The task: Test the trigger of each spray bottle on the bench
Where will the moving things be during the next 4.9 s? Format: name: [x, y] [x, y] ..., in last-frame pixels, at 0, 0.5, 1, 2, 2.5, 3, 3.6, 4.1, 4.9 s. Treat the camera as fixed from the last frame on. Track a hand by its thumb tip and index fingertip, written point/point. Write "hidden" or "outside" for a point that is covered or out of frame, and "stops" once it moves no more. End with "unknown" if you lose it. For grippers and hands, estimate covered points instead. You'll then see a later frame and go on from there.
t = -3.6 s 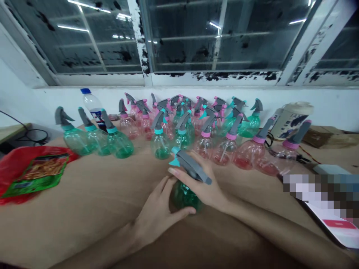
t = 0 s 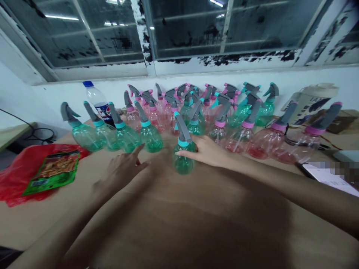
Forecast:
green spray bottle with grey and teal head: [184, 157] [195, 168] [193, 173] [191, 172] [203, 172] [228, 172] [237, 167] stops
left hand: [150, 161]/[144, 144] [160, 154]/[158, 143] [125, 154]/[94, 147] [140, 153]/[115, 144] [167, 157]/[153, 144] [207, 188]/[205, 166] [202, 182]/[204, 168] stops
right hand: [179, 153]/[184, 149] [193, 165]/[197, 157] [193, 171]/[191, 151] [186, 151]/[188, 122] [199, 154]/[193, 129] [224, 155]/[212, 137] [224, 147]/[223, 149] [227, 154]/[219, 146] [229, 157]/[219, 147]

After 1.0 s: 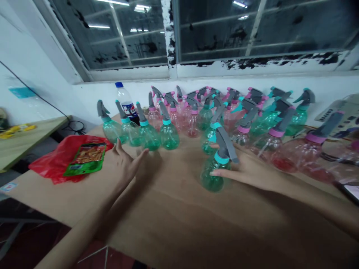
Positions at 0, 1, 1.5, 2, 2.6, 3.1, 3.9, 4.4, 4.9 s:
green spray bottle with grey and teal head: [214, 175] [213, 173] [225, 175] [254, 179] [266, 176] [265, 179] [263, 179] [262, 178] [263, 175]
left hand: [147, 149]/[121, 139] [160, 149]/[138, 139] [184, 156]/[172, 142] [224, 192]/[223, 170] [220, 186]/[222, 172] [219, 185]/[223, 172] [220, 185]/[223, 172] [224, 187]/[227, 174] [224, 186]/[227, 173]
right hand: [215, 172]/[212, 153] [209, 152]/[212, 123] [222, 156]/[217, 131] [250, 160]/[238, 140] [253, 152]/[251, 154] [255, 160]/[246, 150] [256, 163]/[246, 151] [251, 159]/[246, 151] [252, 160]/[249, 145]

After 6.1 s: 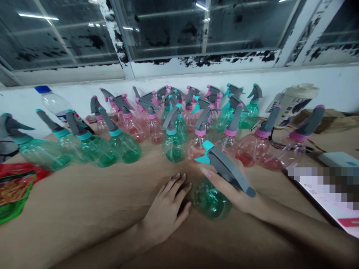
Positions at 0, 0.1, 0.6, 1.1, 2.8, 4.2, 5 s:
green spray bottle with grey and teal head: [212, 197] [212, 197] [215, 198] [214, 198] [186, 193] [150, 144] [150, 144]
green spray bottle with grey and teal head: [174, 146] [174, 146] [174, 146] [174, 146] [174, 146] [174, 146] [203, 172]
right hand: [205, 172]/[209, 175] [204, 172]/[202, 169] [203, 171]/[206, 174] [203, 174]/[202, 169] [187, 191]/[193, 165] [172, 203]/[179, 175] [240, 214]/[235, 190]

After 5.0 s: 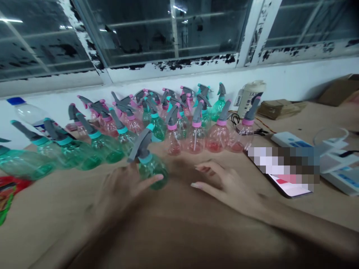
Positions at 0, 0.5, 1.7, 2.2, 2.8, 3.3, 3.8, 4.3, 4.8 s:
green spray bottle with grey and teal head: [177, 162] [198, 177] hidden [199, 171] [199, 173] [199, 173] [198, 175] [197, 178] [198, 179]
right hand: [196, 185]/[198, 170] [180, 167]/[187, 138] unknown

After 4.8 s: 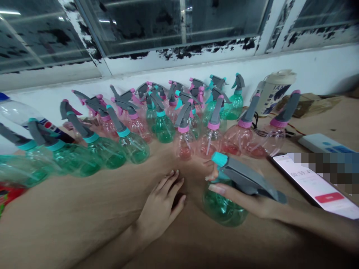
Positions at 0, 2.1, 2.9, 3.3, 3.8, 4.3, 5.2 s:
green spray bottle with grey and teal head: [225, 203] [223, 200] [222, 205] [201, 213] [162, 190] [159, 154] [159, 144]
pink spray bottle with grey and pink head: [185, 144] [185, 144] [185, 144] [185, 144] [185, 144] [185, 144] [184, 152]
left hand: [183, 196]/[185, 180] [182, 196]/[184, 181] [183, 196]/[184, 181] [205, 247]/[190, 192] [169, 199]/[155, 174] [161, 167]/[146, 154] [157, 168]/[148, 151]
right hand: [212, 186]/[212, 184] [208, 181]/[199, 169] [206, 182]/[206, 176] [185, 206]/[183, 176] [138, 175]/[150, 153] [191, 150]/[195, 142] [174, 150]/[187, 139]

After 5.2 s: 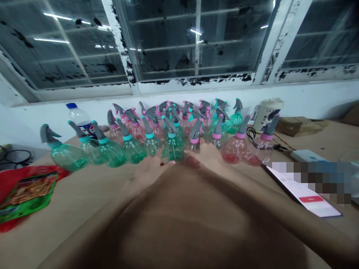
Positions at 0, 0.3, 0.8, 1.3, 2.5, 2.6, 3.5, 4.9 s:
pink spray bottle with grey and pink head: [194, 153] [200, 187] [222, 204] [224, 197] [222, 177] [222, 178] [222, 179] [224, 181]
left hand: [173, 162]/[165, 150] [192, 209]/[188, 167] [231, 231]/[222, 183] [228, 225]/[219, 180] [199, 193]/[198, 175] [199, 194]/[198, 176] [198, 191]/[198, 176] [197, 190]/[198, 176]
right hand: [187, 150]/[196, 144] [201, 193]/[191, 170] [240, 218]/[216, 169] [222, 175]/[220, 174] [216, 159]/[218, 164] [217, 160]/[216, 162] [218, 162]/[219, 164] [219, 165]/[224, 167]

